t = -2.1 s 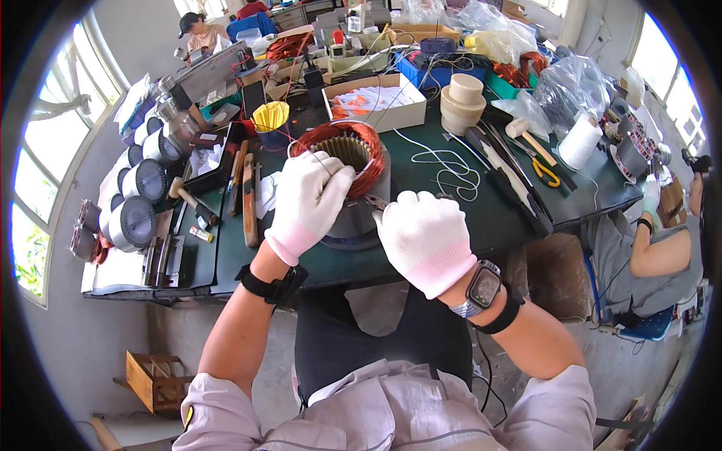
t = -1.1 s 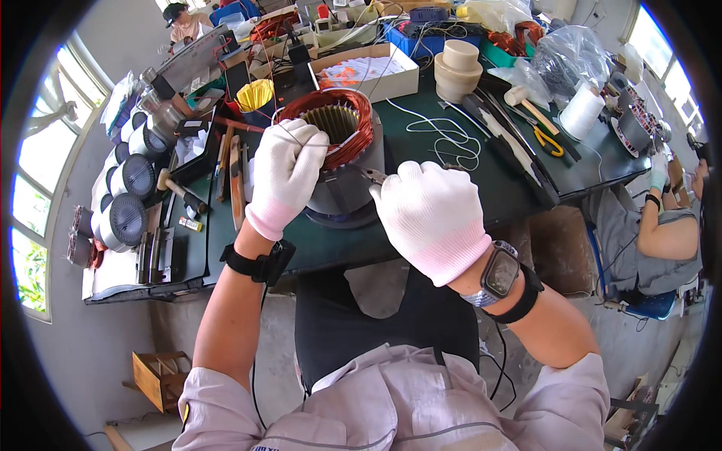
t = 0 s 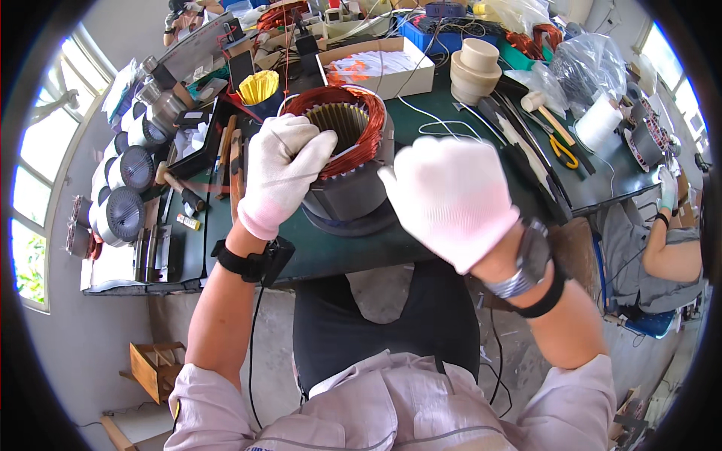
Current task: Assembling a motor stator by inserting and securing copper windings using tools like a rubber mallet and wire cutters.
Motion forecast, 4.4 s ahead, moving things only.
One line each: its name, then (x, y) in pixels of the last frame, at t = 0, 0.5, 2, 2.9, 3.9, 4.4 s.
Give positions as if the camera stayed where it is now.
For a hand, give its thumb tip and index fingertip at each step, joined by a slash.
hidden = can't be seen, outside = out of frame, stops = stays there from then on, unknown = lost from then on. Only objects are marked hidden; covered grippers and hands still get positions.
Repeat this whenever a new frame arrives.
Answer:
orange-handled pliers: hidden (468, 190) (486, 167) stops
small flat white-tipped tool: (188, 207) (188, 207) (188, 207) (188, 207) (220, 216) (248, 224)
left hand: (329, 139)/(313, 157) (313, 182)/(315, 136) (130, 70)/(140, 49) (326, 216)/(277, 153) (182, 228)/(180, 224) (243, 232)/(238, 210)
right hand: (385, 174)/(411, 174) (461, 197)/(488, 210) (456, 206)/(464, 193) (466, 202)/(470, 191) (490, 196)/(496, 182) (558, 183)/(562, 178)

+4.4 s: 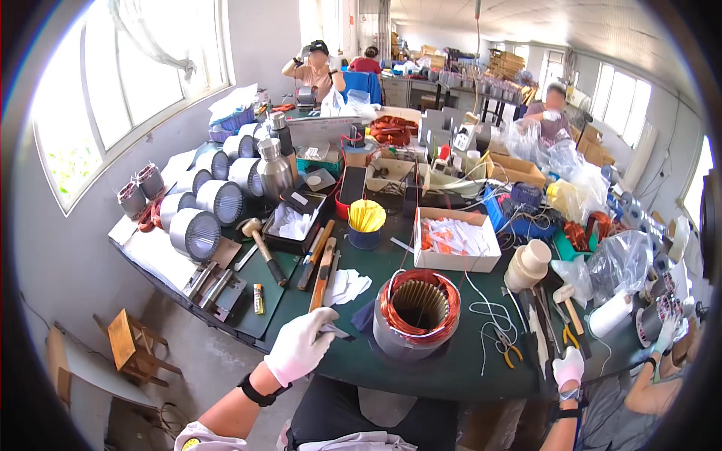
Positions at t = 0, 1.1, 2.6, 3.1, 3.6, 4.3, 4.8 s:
long thin metal rod tool: (553, 336) (484, 367) (499, 383) (497, 348) (518, 331) (486, 389) (503, 380)
small flat white-tipped tool: (336, 331) (404, 426) (442, 334) (459, 325) (448, 333) (434, 343) (448, 330)
turntable base with dark blue cloth: (378, 329) (378, 329) (406, 343) (396, 338) (386, 333) (411, 354) (409, 348)
left hand: (328, 334)/(333, 318) (399, 433)/(404, 407) (426, 343)/(438, 336) (423, 350)/(430, 327) (435, 357)/(434, 338) (412, 352)/(417, 346) (432, 336)/(439, 332)
right hand: (562, 363)/(566, 359) (418, 409)/(417, 414) (517, 410)/(516, 388) (520, 356)/(525, 356) (528, 302)/(523, 321) (513, 419)/(517, 414) (523, 408)/(535, 410)

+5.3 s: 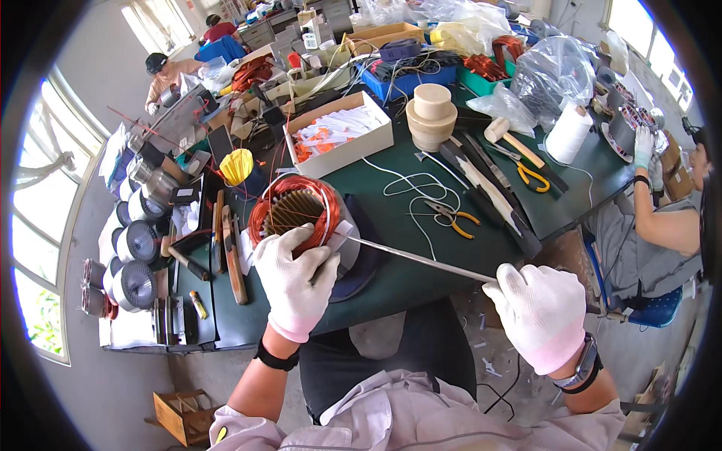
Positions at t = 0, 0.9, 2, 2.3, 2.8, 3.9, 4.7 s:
long thin metal rod tool: (446, 267) (423, 246) (428, 282) (453, 274) (452, 269) (441, 305) (442, 299)
small flat white-tipped tool: (336, 240) (348, 233) (339, 254) (347, 241) (347, 241) (327, 266) (349, 245)
turntable base with dark blue cloth: (354, 262) hidden (335, 281) (360, 272) (366, 257) (346, 286) (359, 267)
left hand: (329, 260)/(326, 253) (349, 261)/(339, 238) (324, 271)/(323, 261) (334, 259)/(335, 254) (338, 256)/(335, 252) (316, 283)/(309, 277) (338, 265)/(336, 258)
right hand: (492, 289)/(510, 286) (459, 258)/(473, 263) (470, 312)/(475, 310) (501, 305)/(512, 308) (492, 291)/(509, 291) (491, 327)/(501, 318) (489, 336)/(505, 325)

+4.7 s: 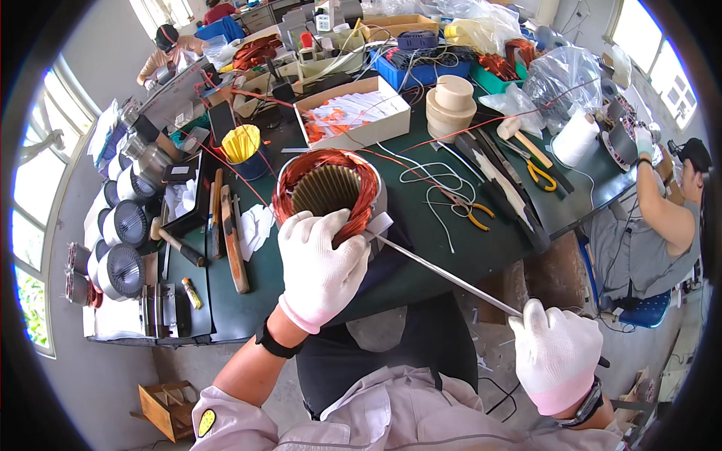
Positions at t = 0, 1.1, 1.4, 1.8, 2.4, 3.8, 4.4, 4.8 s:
long thin metal rod tool: (468, 288) (477, 183) (473, 216) (465, 273) (486, 263) (477, 230) (474, 281) (482, 272)
small flat white-tipped tool: (373, 230) hidden hidden (370, 237) (373, 224) hidden (363, 244) (377, 227)
turntable base with dark blue cloth: (384, 254) (290, 251) (283, 248) (366, 276) (395, 255) (292, 249) (380, 278) (389, 279)
left hand: (359, 252)/(360, 244) (377, 245)/(355, 227) (365, 252)/(359, 226) (350, 263)/(353, 252) (359, 249)/(362, 232) (376, 255)/(359, 238) (342, 269)/(349, 257) (366, 250)/(367, 242)
right hand: (514, 323)/(530, 311) (476, 150)/(479, 169) (497, 219)/(497, 227) (516, 300)/(519, 295) (525, 287)/(540, 287) (493, 249)/(496, 259) (519, 310)/(533, 316) (522, 295)/(541, 302)

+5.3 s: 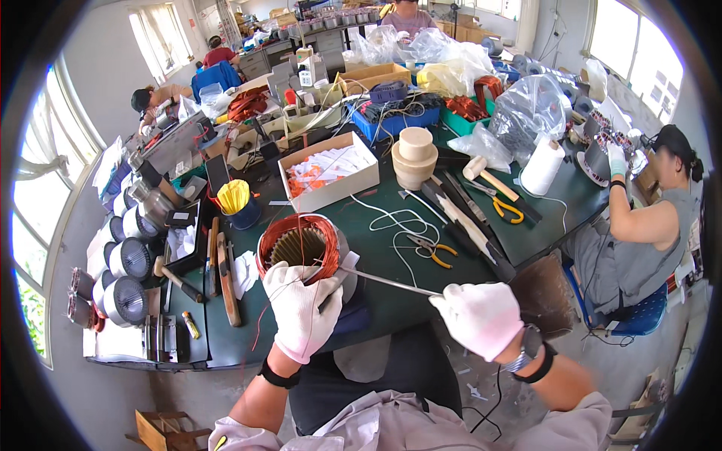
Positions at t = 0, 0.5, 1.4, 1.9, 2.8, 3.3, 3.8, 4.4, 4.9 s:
long thin metal rod tool: (406, 286) (420, 247) (418, 276) (425, 320) (401, 297) (419, 279) (428, 290) (413, 328) (418, 310)
small flat white-tipped tool: (342, 272) (338, 255) (334, 280) (332, 291) (340, 273) (338, 275) (316, 285) (320, 296) (325, 271)
turntable base with dark blue cloth: (352, 310) (324, 316) (309, 315) (330, 328) hidden hidden (266, 299) (333, 304) (344, 283)
left hand: (333, 293)/(336, 282) (325, 290)/(308, 249) (309, 330)/(301, 316) (324, 305)/(320, 299) (336, 289)/(336, 282) (323, 305)/(304, 285) (329, 304)/(311, 285) (309, 311)/(308, 305) (322, 287)/(324, 280)
right hand: (435, 301)/(458, 306) (445, 237)/(449, 240) (446, 289)/(447, 288) (469, 337)/(477, 338) (437, 312)/(450, 318) (450, 286)/(457, 290) (447, 308)/(450, 312) (454, 353)/(459, 353) (460, 330)/(471, 329)

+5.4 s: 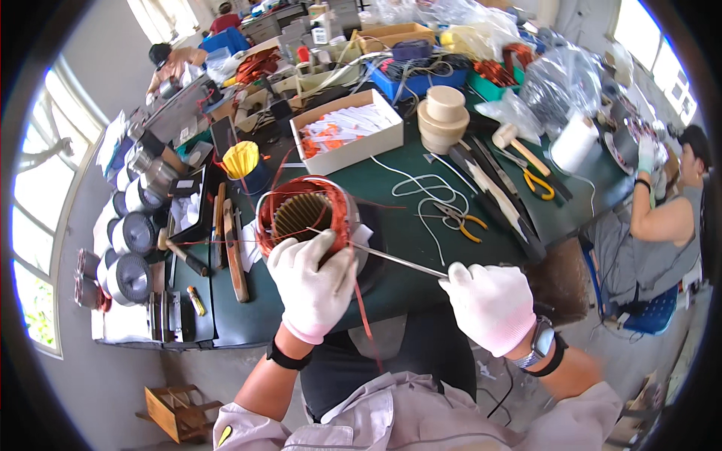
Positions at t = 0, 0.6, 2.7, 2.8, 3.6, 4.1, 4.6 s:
motor stator with copper windings: (307, 222) (311, 233) stops
long thin metal rod tool: (415, 266) (454, 209) hidden hidden hidden hidden hidden
small flat white-tipped tool: (358, 240) hidden (238, 300) (238, 300) (238, 300) (238, 300) (261, 311)
turntable base with dark blue cloth: (363, 259) (274, 262) (313, 287) stops
left hand: (348, 264)/(351, 253) (363, 278)/(338, 258) (105, 197)/(124, 183) (97, 209)/(115, 188) (244, 173)/(259, 181) (143, 191)/(168, 181) (279, 313)/(272, 298)
right hand: (450, 284)/(464, 280) (461, 170)/(463, 185) (419, 124)/(405, 135) (428, 131)/(413, 138) (336, 215)/(335, 217) (432, 203)/(420, 186) (330, 288)/(320, 236)

